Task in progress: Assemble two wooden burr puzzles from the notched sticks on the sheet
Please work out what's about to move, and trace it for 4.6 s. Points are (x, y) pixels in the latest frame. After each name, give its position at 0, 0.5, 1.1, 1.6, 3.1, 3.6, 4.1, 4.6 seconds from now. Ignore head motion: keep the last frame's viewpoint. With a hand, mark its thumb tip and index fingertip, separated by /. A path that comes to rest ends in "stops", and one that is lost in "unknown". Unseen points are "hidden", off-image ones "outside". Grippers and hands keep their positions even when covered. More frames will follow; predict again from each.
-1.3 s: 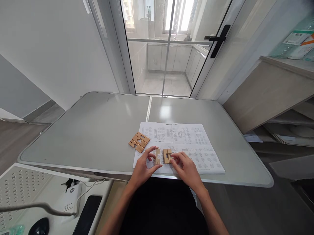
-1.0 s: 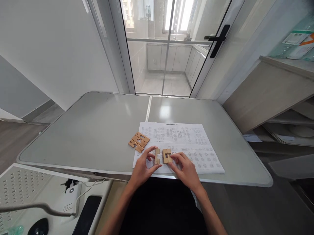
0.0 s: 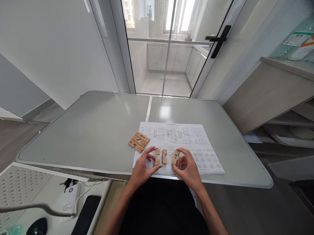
light notched wooden stick: (158, 157) (157, 157) (157, 157) (157, 157) (160, 154) (159, 155) (164, 163) (164, 167)
light notched wooden stick: (164, 157) (164, 157) (164, 156) (162, 156) (191, 161) (177, 157) (170, 161) (165, 163)
light notched wooden stick: (175, 157) (170, 157) stops
left hand: (161, 165)/(156, 147) (161, 165)/(156, 148) (161, 165)/(155, 147) (160, 165)/(155, 147) (159, 158)/(157, 155) (159, 151)/(159, 150) (162, 154)/(165, 155) (161, 156)/(167, 157)
right hand: (174, 163)/(176, 150) (171, 165)/(173, 148) (166, 163)/(165, 148) (160, 165)/(158, 150) (183, 159)/(184, 165) (177, 162)/(172, 161) (176, 163)/(170, 155) (169, 162)/(169, 158)

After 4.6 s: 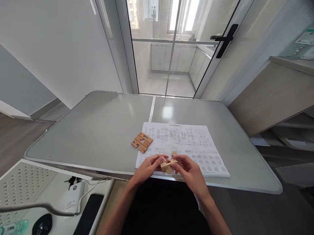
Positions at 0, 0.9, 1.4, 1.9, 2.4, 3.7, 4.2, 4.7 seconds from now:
light notched wooden stick: (167, 168) (163, 169) (162, 163) (165, 161) (163, 153) (165, 154) stops
light notched wooden stick: (169, 164) (167, 166) (164, 164) (169, 161) (162, 153) (165, 154) (166, 156) (166, 157)
light notched wooden stick: (174, 155) (174, 155) (174, 155) (174, 155) (173, 160) (165, 163) stops
left hand: (165, 157)/(170, 158) (165, 159)/(170, 161) (158, 154)/(164, 157) (162, 157)/(164, 159) (163, 159)/(168, 156) (167, 164)/(162, 149) (170, 167)/(165, 151) (170, 168)/(165, 152)
right hand: (173, 163)/(172, 159) (170, 165)/(171, 168) (169, 165)/(168, 162) (172, 160)/(172, 157) (176, 154)/(176, 152) (171, 159)/(173, 160) stops

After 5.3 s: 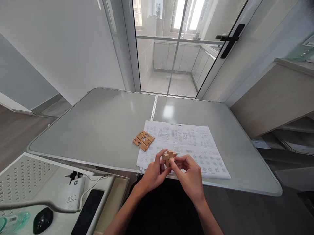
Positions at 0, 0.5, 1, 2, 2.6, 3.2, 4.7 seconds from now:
light notched wooden stick: (169, 155) (168, 156) (167, 159) (165, 160) (164, 158) (164, 159) (173, 177)
light notched wooden stick: (168, 156) (168, 157) (167, 160) (165, 160) (164, 158) (164, 160) (173, 179)
light notched wooden stick: (170, 159) (169, 159) (167, 161) (165, 160) (165, 159) (164, 160) (173, 176)
left hand: (172, 168)/(167, 149) (172, 167)/(168, 150) (173, 168)/(169, 153) (170, 167)/(170, 158) (168, 163)/(167, 156) (167, 166)/(169, 158) (177, 201)/(179, 168)
right hand: (171, 160)/(174, 161) (170, 161)/(174, 164) (175, 160)/(174, 160) (171, 164)/(170, 160) (171, 164)/(170, 160) (170, 161)/(171, 173) (174, 177)/(167, 181)

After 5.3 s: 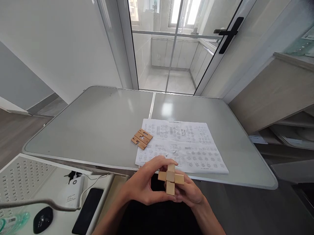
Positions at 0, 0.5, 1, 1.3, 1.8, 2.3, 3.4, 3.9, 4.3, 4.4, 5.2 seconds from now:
light notched wooden stick: (171, 177) (175, 166) (201, 135) (206, 131) stops
light notched wooden stick: (170, 179) (174, 167) (201, 135) (206, 131) stops
light notched wooden stick: (170, 177) (174, 164) (201, 135) (206, 131) stops
flat brown notched wooden piece: (138, 143) (138, 143) (138, 143) (142, 143) (143, 143) (143, 144) (150, 155) (149, 150) (148, 149) (147, 148) (145, 146)
flat brown notched wooden piece: (142, 138) (142, 138) (142, 138) (145, 139) (145, 139) (146, 140) (156, 152) (155, 149) stops
flat brown slotted wooden piece: (146, 134) (146, 134) (146, 134) (147, 134) (147, 135) (148, 136) (163, 151) (163, 150) stops
left hand: (176, 202)/(177, 168) (174, 186)/(173, 152) (149, 146)/(140, 132) (151, 142)/(142, 129) (151, 140)/(143, 129) (150, 142)/(144, 131) (159, 163)/(154, 144) (157, 158)/(155, 140) (150, 149)/(148, 141) (149, 148)/(147, 144) (148, 147)/(143, 147)
right hand: (172, 177)/(167, 183) (180, 167)/(174, 175) (202, 135)/(204, 140) (207, 132)/(209, 136) (208, 133)/(210, 139) (193, 146)/(194, 146) (166, 154)/(166, 155) (165, 155)/(167, 151) (164, 155)/(167, 151) (164, 155)/(167, 151) (169, 153)/(168, 150)

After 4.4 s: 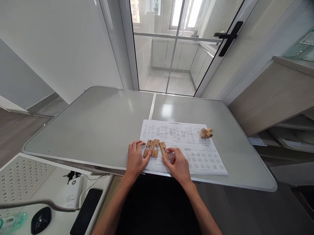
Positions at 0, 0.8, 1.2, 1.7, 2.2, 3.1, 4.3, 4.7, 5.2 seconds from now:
flat brown notched wooden piece: (148, 149) (145, 147) (145, 147) (150, 146) (161, 146) (160, 148) (159, 149) (159, 150) (158, 155)
flat brown slotted wooden piece: (164, 151) (165, 149) (164, 150) (168, 148) (171, 147) (170, 148) (167, 150) (164, 150) (168, 148)
left hand: (150, 149)/(147, 144) (148, 148)/(143, 148) (148, 149)/(144, 148) (149, 149)/(149, 149) (161, 150)/(160, 150) (162, 152)/(164, 153) (162, 153)/(163, 157) (161, 152)/(163, 155) (165, 158)/(164, 151)
right hand: (164, 156)/(167, 152) (169, 154)/(168, 151) (169, 154)/(168, 153) (171, 152)/(172, 153) (173, 152)/(173, 153) (173, 154)/(173, 156) (172, 157)/(169, 150) (167, 159)/(165, 145) (172, 157)/(171, 144)

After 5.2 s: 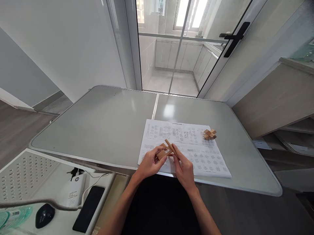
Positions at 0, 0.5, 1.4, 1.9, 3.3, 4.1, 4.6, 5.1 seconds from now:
flat brown notched wooden piece: (162, 154) (166, 151) (170, 148) (170, 148) (152, 139) (164, 149) (165, 156) (169, 157)
flat brown notched wooden piece: (162, 148) (162, 148) hidden hidden (158, 151) (174, 148) (175, 148) (187, 144)
flat brown slotted wooden piece: (171, 148) (170, 147) (166, 152) (167, 152) (150, 142) (159, 149) (164, 153) (164, 153)
left hand: (168, 157)/(167, 151) (165, 153)/(163, 156) (165, 153)/(162, 152) (165, 153)/(164, 150) (147, 142)/(148, 142) (156, 147)/(158, 149) (162, 150)/(162, 154) (162, 150)/(162, 155)
right hand: (175, 156)/(173, 144) (173, 158)/(171, 147) (170, 160)/(167, 157) (170, 160)/(168, 157) (152, 157)/(161, 141) (171, 155)/(179, 140) (172, 157)/(178, 139) (185, 149)/(189, 138)

